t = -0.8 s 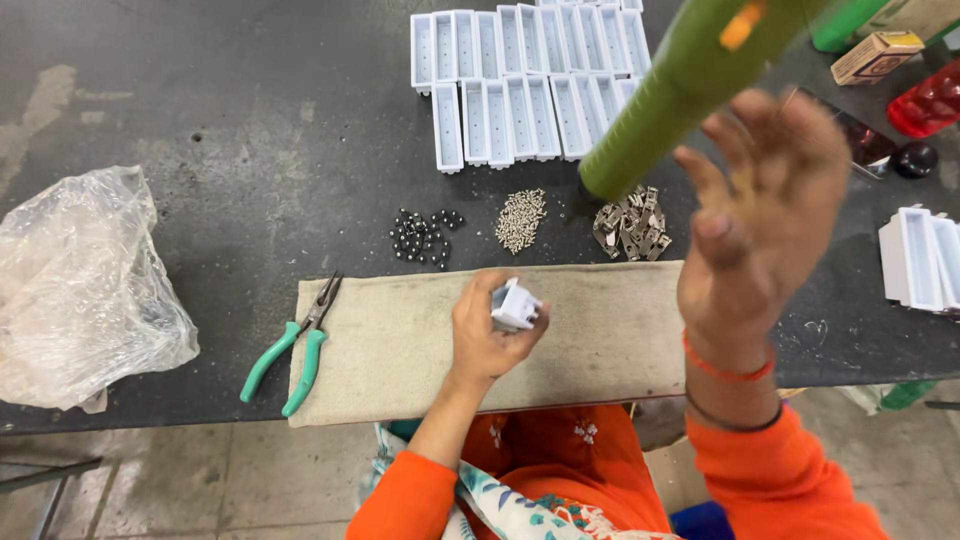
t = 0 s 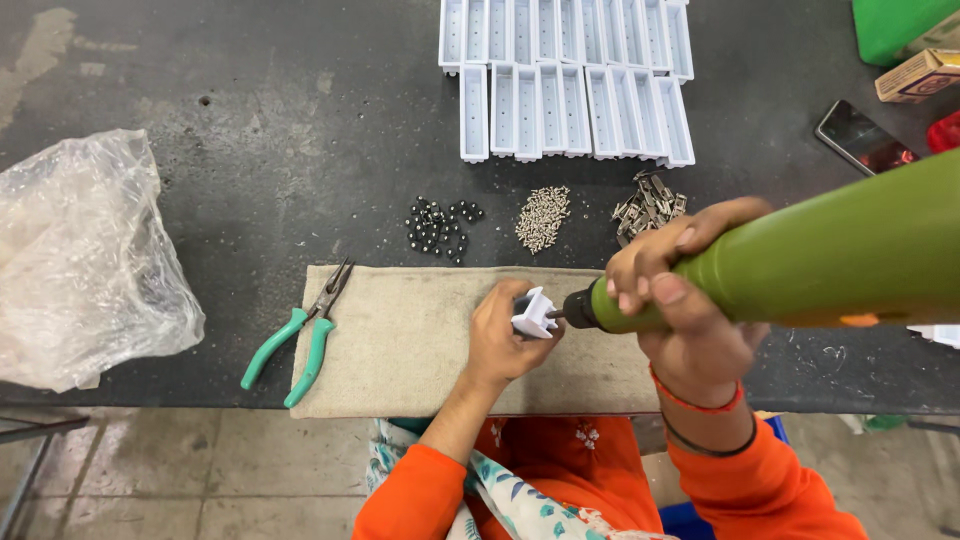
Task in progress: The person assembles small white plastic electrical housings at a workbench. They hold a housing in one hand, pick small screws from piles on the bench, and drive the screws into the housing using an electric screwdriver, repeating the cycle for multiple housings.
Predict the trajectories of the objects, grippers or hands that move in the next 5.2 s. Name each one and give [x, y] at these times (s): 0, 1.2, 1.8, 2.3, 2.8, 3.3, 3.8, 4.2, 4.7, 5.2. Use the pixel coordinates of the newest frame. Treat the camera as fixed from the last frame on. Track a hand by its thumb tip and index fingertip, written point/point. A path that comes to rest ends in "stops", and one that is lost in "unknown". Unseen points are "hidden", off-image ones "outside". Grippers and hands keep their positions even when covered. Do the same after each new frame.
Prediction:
white plastic housing: [534, 314] [521, 317] [507, 317] [500, 316] [507, 319] [515, 318] [520, 317] [529, 321] stops
green electric screwdriver: [802, 258] [863, 189] stops
left hand: [558, 320]/[533, 294] [547, 330]/[525, 292] [538, 322]/[509, 293] [532, 321]/[505, 296] [535, 322]/[511, 283] [540, 333]/[523, 292] [542, 333]/[528, 282] [546, 323]/[544, 288] [558, 324]/[532, 294] [565, 327]/[536, 292]
right hand: [672, 277]/[699, 251] [546, 349]/[544, 323] [596, 220]/[601, 207] [576, 225]/[579, 216] [581, 238]/[586, 217] [537, 349]/[551, 328] [538, 346]/[545, 332] [540, 347]/[546, 335] [597, 252]/[595, 241] [562, 221]/[565, 214]

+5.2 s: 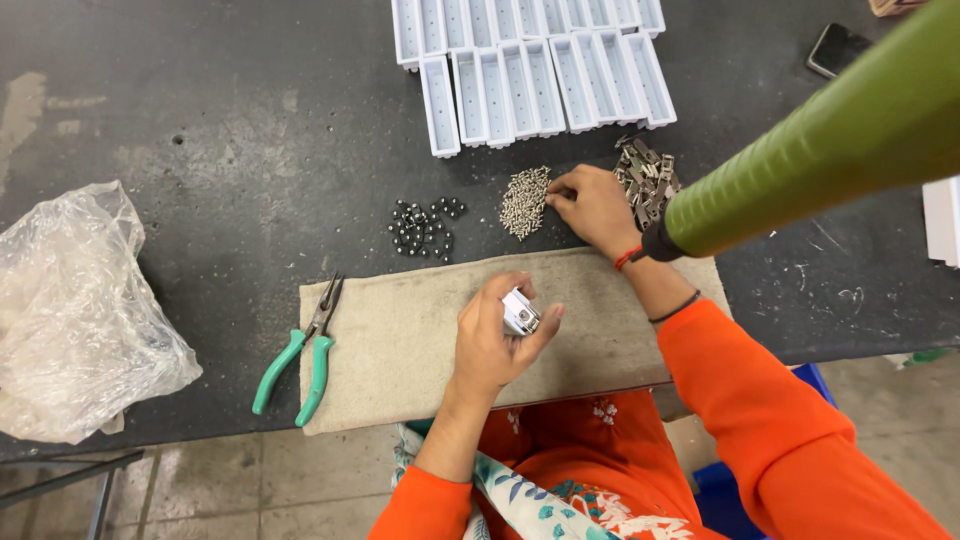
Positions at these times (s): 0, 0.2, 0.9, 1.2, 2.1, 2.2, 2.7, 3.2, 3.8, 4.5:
white plastic housing: [519, 312] [521, 311] [521, 314] [517, 317] [528, 310] [529, 311] [531, 307] [541, 304] [543, 306] [531, 317]
green electric screwdriver: [833, 143] [833, 143] [833, 143] [833, 143] [833, 143] [833, 143] [724, 117] [770, 279] [760, 276] [699, 317]
small metal clip: [526, 316] [529, 317] [528, 318] [530, 318] [537, 318] [535, 317] [539, 312] [549, 309] [551, 310] [545, 323]
left hand: [561, 307]/[525, 277] [562, 309]/[525, 276] [558, 318]/[521, 280] [554, 321]/[519, 280] [564, 313]/[525, 275] [567, 311]/[526, 274] [573, 305]/[526, 272] [576, 310]/[536, 267] [581, 312]/[537, 270] [576, 305]/[542, 285]
right hand: [550, 198]/[553, 191] [552, 197]/[554, 190] [553, 317]/[548, 303] [538, 329]/[529, 314] [542, 309]/[543, 296] [554, 314]/[560, 300] [635, 152]/[679, 85] [749, 289]/[767, 233] [718, 284]/[740, 232] [690, 359]/[704, 290]

